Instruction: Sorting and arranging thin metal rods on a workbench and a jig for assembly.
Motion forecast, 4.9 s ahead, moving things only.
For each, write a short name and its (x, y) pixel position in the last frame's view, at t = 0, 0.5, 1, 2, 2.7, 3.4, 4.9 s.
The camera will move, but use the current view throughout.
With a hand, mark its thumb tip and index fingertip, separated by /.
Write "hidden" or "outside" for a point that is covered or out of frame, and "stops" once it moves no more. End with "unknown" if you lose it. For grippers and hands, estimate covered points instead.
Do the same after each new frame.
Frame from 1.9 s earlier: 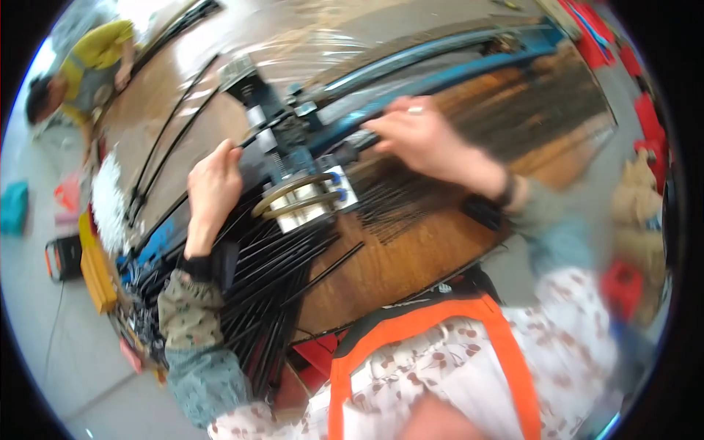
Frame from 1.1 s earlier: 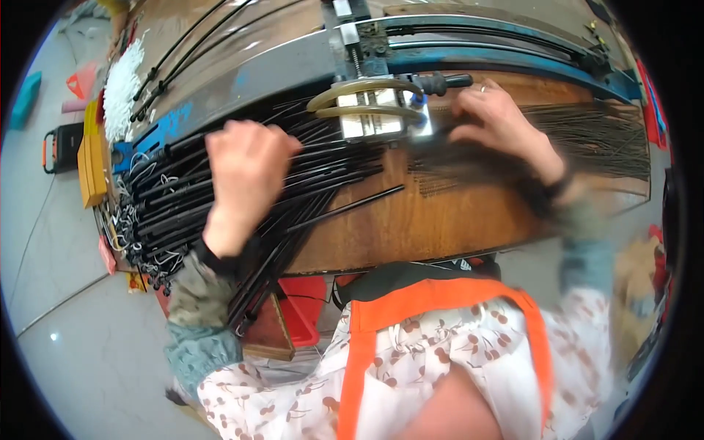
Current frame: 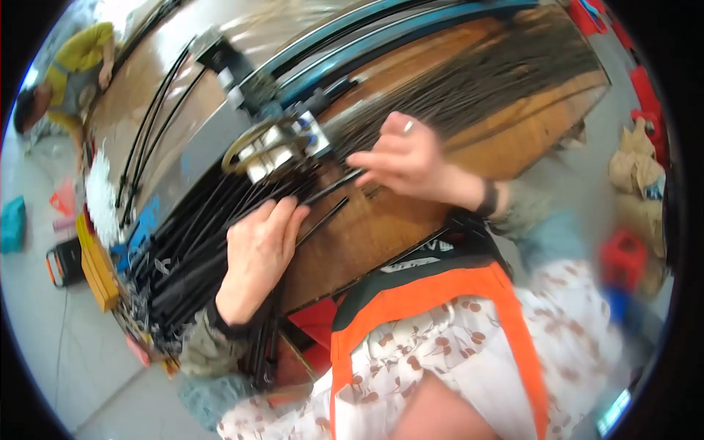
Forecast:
black tube with end fitting: (262, 228) (261, 80) (251, 67) (192, 177) (186, 191) (64, 206) (159, 181)
long thin coil spring: (484, 134) (515, 56) (454, 36) (383, 73) (408, 54) (348, 21) (368, 21)
left hand: (303, 212)/(292, 212) (297, 87)/(334, 44) (270, 70)/(287, 50) (196, 181)/(200, 147) (191, 196)/(186, 180) (69, 210)/(60, 198) (215, 127)/(208, 133)
right hand: (364, 177)/(355, 160) (413, 77)/(410, 31) (405, 40)/(406, 4) (346, 92)/(343, 90) (387, 71)/(380, 46) (357, 31)/(352, 20) outside

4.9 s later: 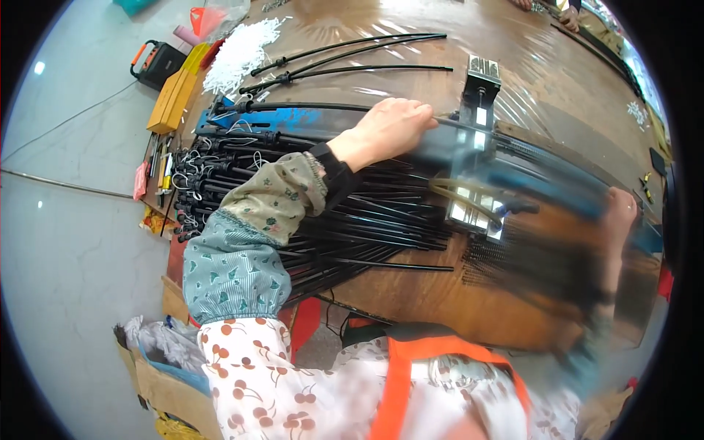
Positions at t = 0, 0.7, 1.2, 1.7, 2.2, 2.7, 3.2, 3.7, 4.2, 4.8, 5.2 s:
black tube with end fitting: (357, 108) (388, 114) (412, 99) (368, 66) hidden hidden hidden hidden hidden hidden hidden
long thin coil spring: (561, 165) (578, 180) hidden hidden hidden hidden hidden hidden hidden hidden hidden
bunch of black tubes: hidden hidden hidden (357, 261) (381, 289) (373, 291) (372, 277) (386, 287) (374, 285) stops
left hand: (431, 125)/(420, 121) (429, 119)/(415, 118) (431, 106)/(421, 100) (398, 271)/(398, 261) (409, 296)/(413, 287) (425, 293)/(426, 284) (420, 287)/(421, 279) (441, 309)/(444, 299) (412, 280)/(411, 277) (413, 289)/(418, 281) (411, 298)/(417, 290)
right hand: (611, 194)/(612, 191) (539, 228)/(547, 208) (523, 222)/(531, 212) (469, 288)/(469, 277) (463, 301)/(474, 294) (464, 307)/(475, 299) (456, 294)/(462, 285) (465, 308)/(464, 294) (481, 280)/(479, 270) (461, 304)/(472, 278) (463, 312)/(463, 288)

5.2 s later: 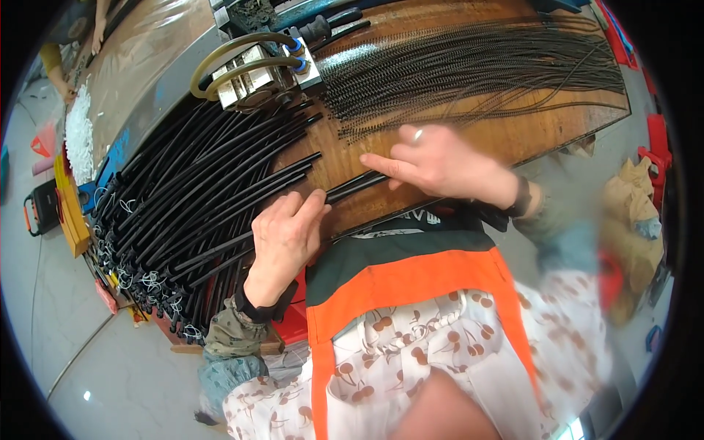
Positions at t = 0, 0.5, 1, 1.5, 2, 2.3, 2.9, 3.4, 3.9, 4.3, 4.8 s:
bunch of black tubes: (280, 220) (281, 223) (275, 220) (286, 218) (286, 218) (274, 214) (274, 214) (290, 208) (275, 212) (273, 215) (293, 202)
bunch of long coil springs: (506, 108) (507, 105) (495, 108) (501, 107) (501, 107) (488, 111) (494, 110) (507, 105) (492, 109) (493, 109) (505, 103)
left hand: (323, 207)/(320, 196) (266, 201)/(261, 198) (322, 194)/(314, 189) (286, 183)/(279, 182) (297, 183)/(294, 181) (313, 186)/(308, 188) (327, 182)/(322, 184) (290, 171)/(288, 167) (310, 179)/(303, 176) (323, 181)/(315, 178) (294, 151)/(288, 146)
right hand: (392, 180)/(361, 158) (374, 140)/(369, 137) (373, 177)/(362, 157) (387, 130)/(384, 126) (356, 165)/(356, 151) (351, 173)/(352, 159) (364, 181)/(376, 152) (385, 131)/(376, 126) (354, 164)/(344, 144) (363, 173)/(353, 152) (382, 119)/(380, 115)

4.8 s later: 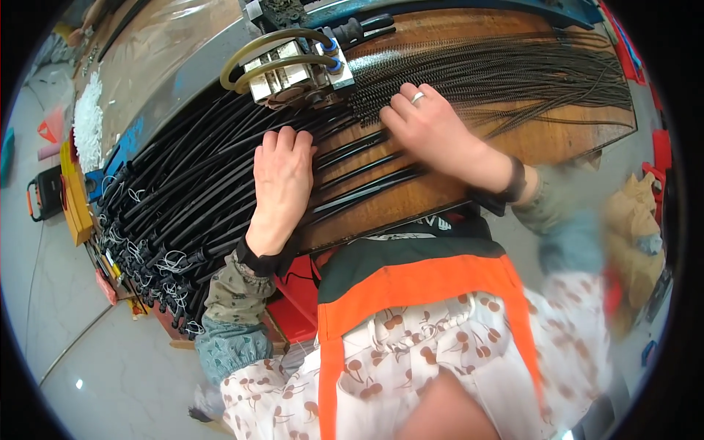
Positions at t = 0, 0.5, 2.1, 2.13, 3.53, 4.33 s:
bunch of black tubes: (308, 203) (308, 203) (301, 195) (303, 194) outside (267, 163)
bunch of long coil springs: (523, 115) (523, 115) (532, 107) (534, 104) (595, 60) (569, 93)
left hand: (311, 151)/(306, 145) (309, 165)/(305, 164) (347, 171)/(345, 163) (347, 169)/(345, 161) outside (324, 146)/(337, 129)
right hand: (400, 124)/(399, 120) (401, 128)/(397, 123) (438, 142)/(433, 120) (439, 140)/(433, 119) (546, 36)/(540, 14) (479, 101)/(465, 61)

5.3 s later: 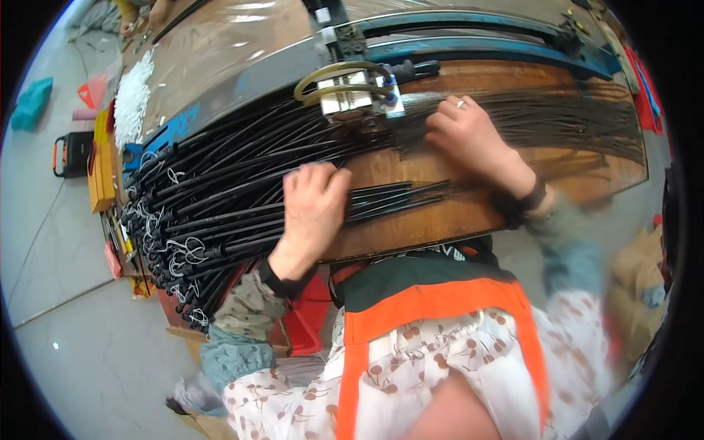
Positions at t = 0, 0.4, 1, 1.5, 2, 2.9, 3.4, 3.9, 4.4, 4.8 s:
black tube with end fitting: hidden (282, 169) (273, 189) (319, 54) (326, 43) (173, 92) (135, 128) (151, 134) (235, 78) (245, 80)
long thin coil spring: hidden hidden (526, 149) (573, 96) (563, 79) outside outside outside (465, 21) (465, 24)
left hand: (350, 190)/(348, 173) (314, 173)/(321, 161) (340, 183)/(356, 157) (413, 46)/(439, 29) (438, 33)/(463, 20) (202, 43)/(199, 25) (121, 121)/(116, 111) (153, 111)/(147, 101) (297, 42)/(279, 49) (302, 46)/(291, 47)
right hand: (435, 133)/(433, 122) (428, 138)/(423, 129) (426, 164)/(417, 148) (535, 79)/(541, 57) (525, 83)/(534, 45) (506, 41)/(500, 24) (313, 24)/(315, 19) (351, 10)/(360, 10) (540, 27)/(541, 25) (536, 26)/(539, 25)

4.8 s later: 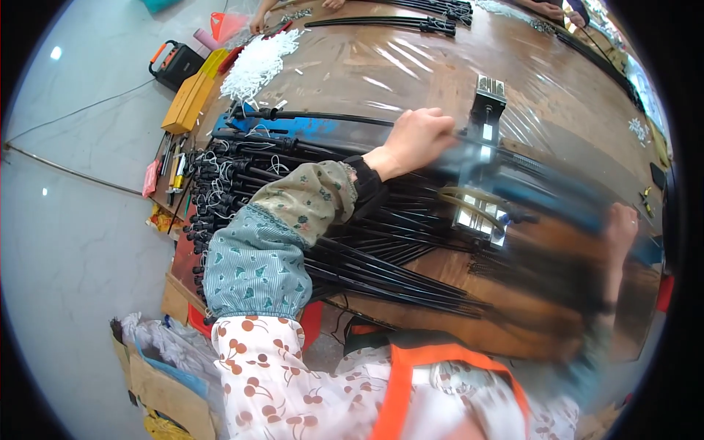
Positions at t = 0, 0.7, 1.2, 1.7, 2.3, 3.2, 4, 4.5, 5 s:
black tube with end fitting: (380, 122) (387, 124) (382, 125) (368, 85) stops
black tube with end fitting: hidden hidden hidden hidden (371, 213) (421, 215) (551, 186) (517, 167) (412, 108)
long thin coil spring: hidden hidden hidden hidden hidden (583, 310) (624, 284) (604, 262) (589, 218)
left hand: (455, 140)/(446, 133) (452, 137)/(442, 134) (456, 140)/(448, 137) (406, 156)/(402, 150) (424, 239)/(429, 234) (485, 260)/(530, 260) (548, 192)/(586, 198) (513, 169)/(544, 171) (420, 110)/(444, 97)
right hand: (615, 208)/(618, 208) (557, 243)/(564, 229) (529, 226)/(532, 212) (504, 268)/(512, 265) (480, 262)/(485, 259) (575, 269)/(584, 254) (604, 250)/(623, 241) (583, 248)/(588, 239) (583, 221)/(597, 208)

